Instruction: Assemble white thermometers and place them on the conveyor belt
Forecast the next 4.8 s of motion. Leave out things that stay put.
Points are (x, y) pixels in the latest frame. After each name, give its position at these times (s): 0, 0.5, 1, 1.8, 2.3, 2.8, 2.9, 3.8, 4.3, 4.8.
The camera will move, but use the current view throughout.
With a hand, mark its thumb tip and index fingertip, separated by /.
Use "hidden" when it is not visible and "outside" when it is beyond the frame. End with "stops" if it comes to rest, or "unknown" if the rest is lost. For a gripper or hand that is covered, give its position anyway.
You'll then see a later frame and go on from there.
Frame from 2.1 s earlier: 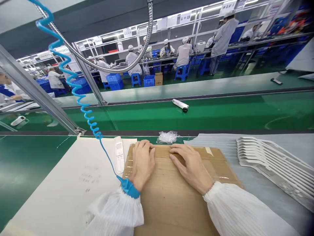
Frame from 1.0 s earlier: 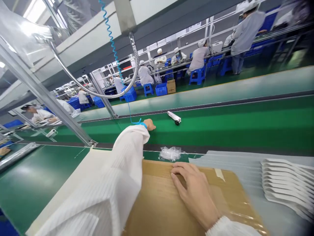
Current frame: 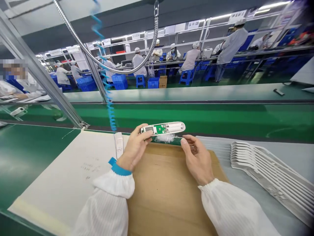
white thermometer body: (163, 129) (153, 161) (142, 144) (145, 141) (143, 139) (147, 141) (149, 138) (168, 139) (179, 149) (184, 156)
white thermometer front cover: hidden hidden hidden (279, 159) (249, 128) (160, 144) (162, 143) (171, 144) (180, 154) (186, 161)
left hand: (153, 131)/(149, 125) (172, 162)/(168, 143) (155, 142)/(154, 138) (158, 138)/(158, 137) (166, 145)/(160, 140) (164, 141)/(159, 149) (159, 138)/(158, 146) (169, 147)/(170, 139) (179, 161)/(173, 150) (188, 169)/(172, 163)
right hand: (182, 139)/(182, 137) (171, 148)/(170, 146) (177, 143)/(177, 149) (266, 149)/(273, 155) (232, 123)/(236, 115) (168, 143)/(166, 134) (171, 143)/(168, 135) (177, 138)/(172, 137) (187, 134)/(183, 141) (191, 135)/(189, 151)

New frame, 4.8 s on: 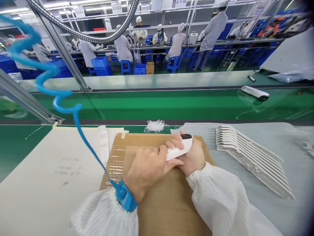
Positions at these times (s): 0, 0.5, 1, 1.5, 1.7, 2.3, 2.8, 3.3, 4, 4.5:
white thermometer body: (178, 148) (155, 140) (157, 140) (123, 117) (114, 103) (115, 101) stops
white thermometer front cover: (179, 153) (156, 143) (157, 139) (122, 116) (114, 103) (115, 101) stops
white thermometer front cover: (104, 144) (104, 144) (104, 144) (106, 143) (108, 143) (112, 141) (177, 133) (236, 159) (248, 169) (248, 169)
left hand: (179, 159)/(163, 153) (167, 142)/(163, 131) (156, 134)/(157, 139) (127, 119)/(125, 113) (118, 110)/(116, 104) (110, 118)/(108, 121) (147, 134)/(143, 130) (143, 136)/(141, 131) (141, 136)/(142, 135) (141, 140)/(143, 136)
right hand: (182, 123)/(180, 140) (162, 132)/(152, 135) (172, 124)/(159, 128) (164, 128)/(158, 129) (163, 129)/(158, 130) (160, 133)/(152, 136) (177, 137)/(173, 138) (233, 157)/(248, 140) (204, 139)/(201, 127) (159, 139)/(159, 132)

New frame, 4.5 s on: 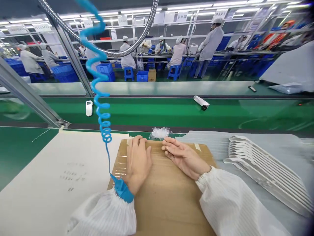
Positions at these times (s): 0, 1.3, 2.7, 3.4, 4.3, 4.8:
white thermometer body: (201, 102) (201, 102) (201, 102) (182, 98) (173, 176) (160, 158)
left hand: (147, 147)/(149, 142) (141, 143)/(144, 145) (138, 140)/(137, 138) (171, 109)/(169, 109) (168, 147)/(161, 138) (165, 165)/(165, 143)
right hand: (167, 147)/(165, 139) (166, 152)/(165, 140) (165, 151)/(165, 141) (169, 154)/(167, 142) (171, 140)/(170, 140) (167, 149)/(164, 152)

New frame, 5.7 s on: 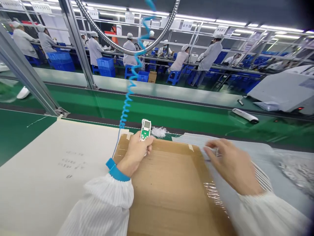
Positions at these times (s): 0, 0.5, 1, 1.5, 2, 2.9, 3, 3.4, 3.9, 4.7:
white thermometer body: (145, 134) (151, 138) (152, 139) (174, 137) (181, 147) (176, 142) (176, 141) (173, 142) (174, 140) (179, 145)
white thermometer front cover: (229, 170) (216, 158) (168, 138) (169, 142) (177, 152) (168, 146) (168, 146) (167, 145) (166, 140) (169, 146)
left hand: (155, 137)/(151, 139) (169, 142)/(162, 143) (159, 140)/(157, 146) (166, 145)/(165, 136) (179, 158)/(175, 146) (171, 148)/(167, 136) (172, 148)/(170, 137) (171, 147)/(170, 137) (158, 132)/(157, 150) (166, 138)/(166, 156)
right hand: (205, 148)/(206, 149) (206, 151)/(208, 152) (174, 133)/(171, 127) (171, 139)/(166, 132) (190, 129)/(175, 136) (174, 135)/(164, 137) (172, 137)/(163, 138) (173, 134)/(164, 137) (180, 133)/(168, 133) (173, 140)/(170, 136)

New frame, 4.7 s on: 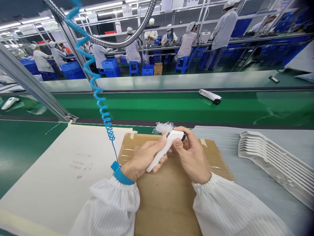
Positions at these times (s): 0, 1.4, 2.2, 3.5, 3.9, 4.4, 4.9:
white thermometer body: (165, 148) (123, 108) (95, 104) stops
white thermometer body: (210, 97) (210, 97) (210, 97) (210, 97) (210, 97) (210, 97) (167, 92)
white thermometer front cover: (163, 147) (123, 108) (95, 104) stops
left hand: (167, 136)/(170, 155) (128, 114)/(128, 112) (156, 141)/(159, 141) (150, 140)/(153, 141) (138, 134)/(140, 135) (157, 104)/(154, 100) (149, 102)/(146, 101)

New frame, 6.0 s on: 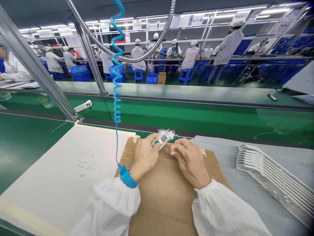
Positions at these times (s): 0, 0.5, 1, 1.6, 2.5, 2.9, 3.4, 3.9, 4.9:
white thermometer body: (161, 140) (151, 137) (155, 141) (158, 139) (166, 137) (175, 142) (188, 156) (172, 147) (175, 144)
white thermometer front cover: hidden hidden (263, 181) (190, 147) (176, 146) (177, 147) (188, 161) (172, 150) (174, 144)
left hand: (160, 145)/(162, 138) (158, 134)/(152, 130) (164, 136)/(158, 138) (171, 140)/(163, 137) (166, 142)/(166, 136) (173, 149)/(172, 138) (189, 168)/(182, 155) (177, 151)/(175, 140) (172, 143)/(171, 153)
right hand: (173, 148)/(173, 155) (182, 139)/(181, 138) (273, 185)/(274, 188) (192, 142)/(195, 137) (179, 140)/(176, 135) (181, 142)/(176, 136) (201, 134)/(188, 146) (176, 140)/(169, 142) (191, 135)/(180, 132)

